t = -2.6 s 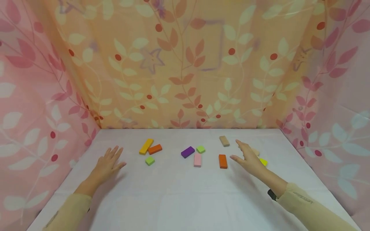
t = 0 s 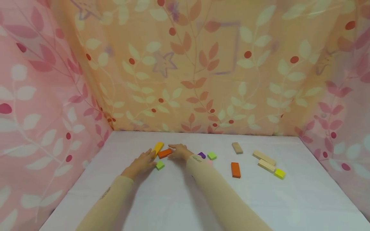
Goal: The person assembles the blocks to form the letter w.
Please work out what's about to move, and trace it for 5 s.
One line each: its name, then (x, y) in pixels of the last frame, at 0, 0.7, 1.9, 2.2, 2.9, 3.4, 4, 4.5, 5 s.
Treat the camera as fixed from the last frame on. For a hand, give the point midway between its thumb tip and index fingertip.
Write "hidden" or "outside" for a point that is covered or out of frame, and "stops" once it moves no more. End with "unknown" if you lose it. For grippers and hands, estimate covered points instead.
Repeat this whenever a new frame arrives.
orange rectangular block: (165, 153) (170, 150) (172, 157) (173, 156) (172, 156) (172, 155) (171, 158) stops
long yellow block: (157, 150) (155, 151) (148, 156) (146, 158) (163, 173) (169, 174) (177, 173) stops
left hand: (154, 159) (151, 160) (145, 165) (143, 168) (160, 184) (167, 184) (180, 183) stops

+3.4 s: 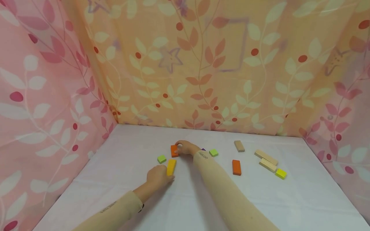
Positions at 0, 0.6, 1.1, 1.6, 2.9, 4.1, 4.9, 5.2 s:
long yellow block: (171, 169) (179, 168) stops
small green square block: (162, 159) (162, 159) (162, 159) (162, 159) (162, 159) (180, 156) (193, 175) (192, 178)
left hand: (169, 178) (182, 178) (181, 177) (180, 176) (156, 171) (168, 161) (179, 162) (179, 162)
right hand: (174, 150) (173, 152) (173, 152) (173, 152) (164, 156) (180, 158) (193, 177) (193, 181)

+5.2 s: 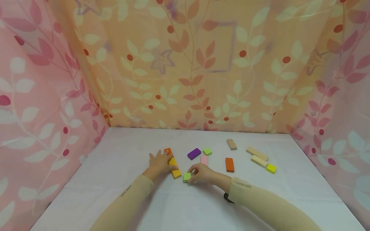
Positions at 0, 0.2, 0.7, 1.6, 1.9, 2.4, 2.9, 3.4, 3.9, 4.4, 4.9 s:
purple block: (194, 153) (194, 153) (194, 153) (194, 153) (194, 153) (194, 153) (194, 153) (194, 153) (193, 150) (195, 152) (194, 164)
right hand: (187, 180) (187, 180) (187, 180) (185, 180) (185, 180) (185, 180) (194, 161) (196, 152) (195, 151) (195, 149) (194, 160)

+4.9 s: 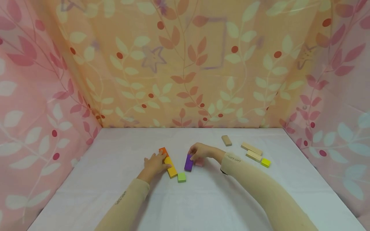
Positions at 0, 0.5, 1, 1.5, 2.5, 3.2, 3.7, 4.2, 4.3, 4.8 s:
pink block: (199, 162) hidden hidden hidden (199, 159) (199, 158) (195, 151) (192, 152) stops
right hand: (189, 159) (188, 163) (189, 166) (188, 165) (200, 159) (200, 156) (196, 150) (193, 150) stops

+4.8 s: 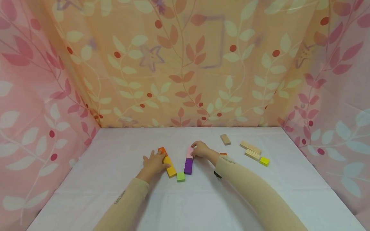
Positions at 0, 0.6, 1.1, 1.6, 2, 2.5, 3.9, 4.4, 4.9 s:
orange rectangular block: (223, 155) (223, 155) (223, 155) (223, 155) (223, 155) (223, 155) (223, 155) (227, 160) (213, 155)
left hand: (166, 161) (166, 161) (173, 158) (191, 159) stops
right hand: (190, 152) (190, 153) (200, 145) (201, 148) (202, 149) (200, 149) (209, 145) (222, 159) (210, 152)

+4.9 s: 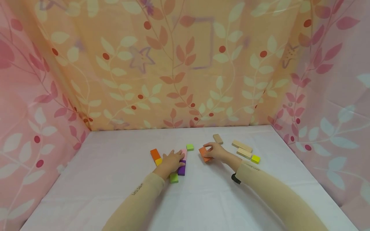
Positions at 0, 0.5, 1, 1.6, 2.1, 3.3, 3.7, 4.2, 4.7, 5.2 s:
short plain wooden block: (218, 139) (218, 139) (218, 139) (218, 139) (218, 139) (217, 141) (216, 143) (215, 149) (212, 158) (209, 165)
right hand: (203, 153) (197, 153) (197, 152) (199, 149) (215, 139) (217, 143) (217, 145) (215, 151) (212, 160) (209, 168)

